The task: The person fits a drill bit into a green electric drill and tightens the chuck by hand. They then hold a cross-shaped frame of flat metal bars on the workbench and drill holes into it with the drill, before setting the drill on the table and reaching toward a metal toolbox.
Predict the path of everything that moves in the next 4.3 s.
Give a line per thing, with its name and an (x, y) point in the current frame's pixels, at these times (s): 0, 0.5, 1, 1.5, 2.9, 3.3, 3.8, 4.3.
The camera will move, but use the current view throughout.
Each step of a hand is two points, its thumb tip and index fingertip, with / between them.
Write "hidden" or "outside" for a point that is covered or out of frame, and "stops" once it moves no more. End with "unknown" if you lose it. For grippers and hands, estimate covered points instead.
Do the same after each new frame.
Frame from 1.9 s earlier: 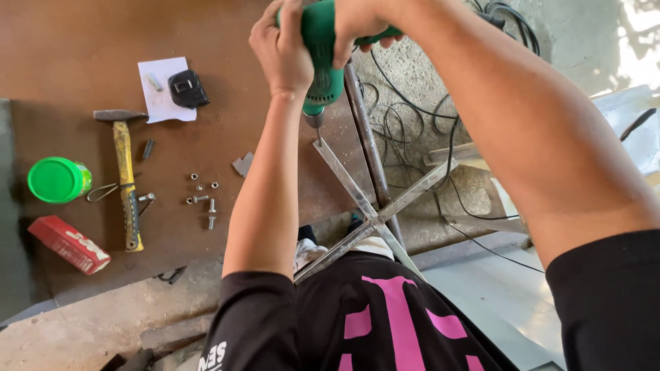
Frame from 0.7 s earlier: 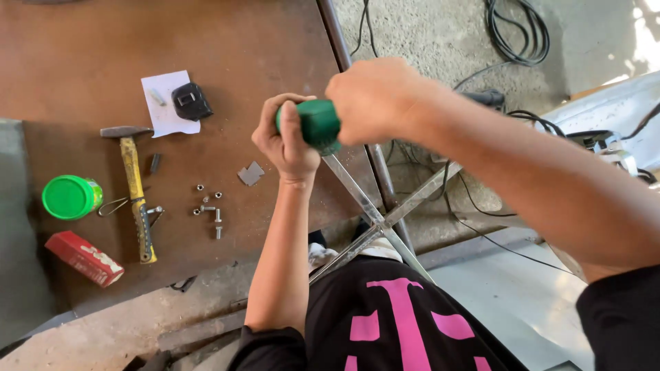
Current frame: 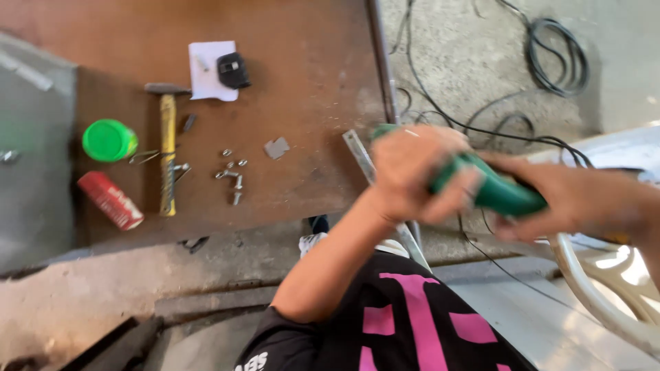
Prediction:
green electric drill: (469, 180) (547, 235) (542, 258) (517, 254) (509, 255) (506, 252) (512, 249) (516, 257)
cross-shaped metal frame: (397, 222) (397, 222) (397, 222) (397, 222) (397, 222) (397, 222) (398, 218) (382, 212)
small steel bolt: (238, 182) (238, 182) (242, 177) (358, 135) (370, 135) (324, 142) stops
left hand: (468, 168)/(461, 147) (251, 186)/(249, 188) (248, 183)/(241, 179) (348, 139)/(349, 132) (351, 142)/(348, 141) (310, 146)/(306, 144) (389, 222)/(364, 220) (383, 218)/(373, 237)
right hand: (499, 237)/(477, 167) (545, 287)/(551, 251) (533, 289)/(543, 293) (511, 287)/(515, 278) (502, 283)/(508, 275) (500, 283)/(505, 274) (506, 277)/(509, 274) (513, 285)/(518, 289)

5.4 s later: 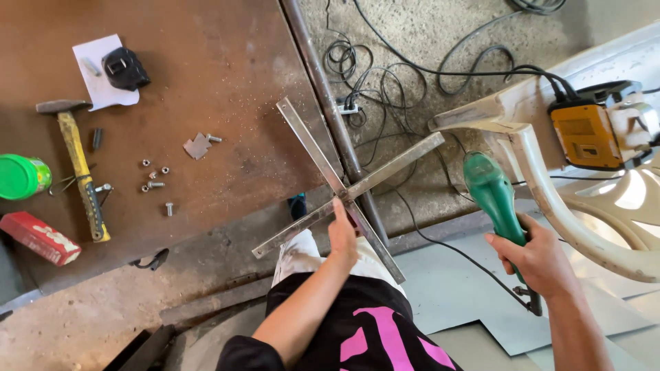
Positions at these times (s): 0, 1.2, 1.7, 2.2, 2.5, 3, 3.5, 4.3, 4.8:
green electric drill: (494, 198) (351, 98) (305, 75) (298, 72) (282, 83) (274, 86) (257, 92) (252, 95) (337, 172)
cross-shaped metal frame: (344, 196) (358, 203) stops
left hand: (337, 202)/(357, 212) (327, 64)/(329, 52) (276, 40)/(290, 49) (269, 41)/(288, 48) (255, 60)/(273, 54) (246, 68)/(264, 63) (227, 80)/(246, 70) (230, 97)/(244, 81) (318, 170)/(296, 131)
right hand: (487, 239)/(496, 236) (373, 148)/(382, 131) (316, 109)/(328, 78) (309, 105)/(323, 79) (328, 107)/(314, 78) (319, 101)/(313, 75) (305, 90)/(304, 81) (303, 94)/(302, 82) (401, 184)/(371, 151)

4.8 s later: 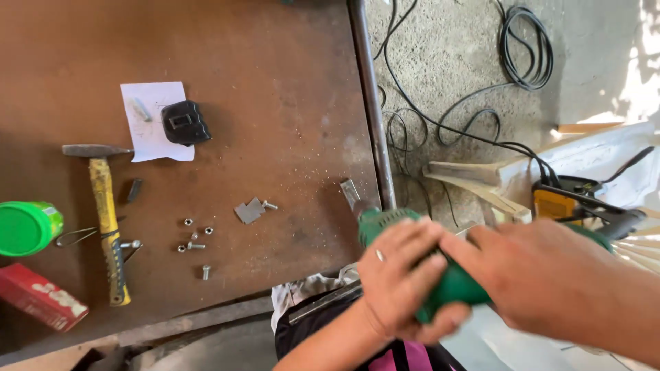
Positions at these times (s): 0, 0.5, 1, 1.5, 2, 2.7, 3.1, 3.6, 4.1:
green electric drill: (443, 276) (402, 248) (368, 234) (363, 223) (394, 260) (435, 222) (365, 218) (406, 219) (376, 185)
left hand: (460, 302)/(439, 254) (444, 283)/(444, 271) (364, 295)/(356, 277) (358, 239)/(341, 189) (394, 289)/(380, 238) (430, 229)/(417, 193) (351, 224)/(343, 184) (399, 219)/(383, 183) (335, 193)/(351, 153)
right hand: (494, 286)/(453, 236) (501, 308)/(468, 262) (426, 294)/(411, 251) (415, 225)/(403, 194) (440, 262)/(431, 233) (457, 246)/(452, 208) (412, 223)/(402, 199) (401, 258)/(412, 198) (401, 243)/(415, 189)

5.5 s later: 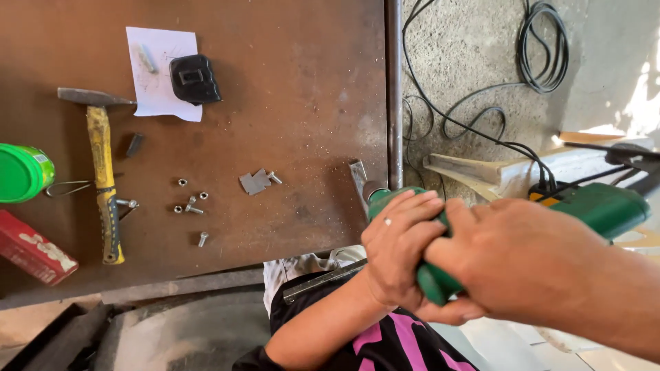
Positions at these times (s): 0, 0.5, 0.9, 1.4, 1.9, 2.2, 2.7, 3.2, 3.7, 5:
green electric drill: (449, 242) (443, 237) (483, 270) outside (567, 341) (519, 190) (400, 113) (412, 129) (384, 108) (384, 108)
cross-shaped metal frame: (382, 253) (382, 253) (382, 253) (382, 253) (382, 253) (396, 244) (393, 234) (392, 235) (384, 229) (422, 217)
left hand: (480, 302)/(439, 221) (494, 315)/(456, 232) (447, 230)/(420, 157) (487, 235)/(471, 177) (488, 299)/(477, 251) (372, 264)/(355, 247) (371, 268)/(343, 261) (371, 270)/(342, 262) (370, 267)/(341, 262) (349, 267)/(335, 255)
right hand: (467, 279)/(463, 250) (471, 293)/(475, 250) (449, 235)/(446, 199) (563, 303)/(558, 233) (484, 287)/(470, 258) (458, 188)/(487, 152) (370, 124)/(391, 87) (411, 133)/(434, 96) (397, 275)/(418, 245) (443, 201)/(439, 204)

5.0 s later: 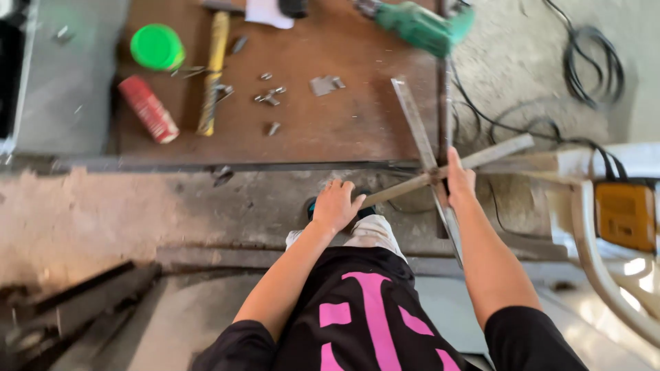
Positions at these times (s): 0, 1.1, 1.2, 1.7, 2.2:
cross-shaped metal frame: (434, 175) (490, 81) (487, 93) (471, 113) (474, 104)
left hand: (363, 197)/(351, 187) (300, 248)/(300, 253) (294, 247)/(296, 253) (324, 219)/(325, 224) (313, 225)/(313, 230)
right hand: (452, 148)/(450, 166) (493, 58)/(476, 82) (495, 62)/(478, 84) (473, 87)/(462, 111) (486, 73)/(468, 106)

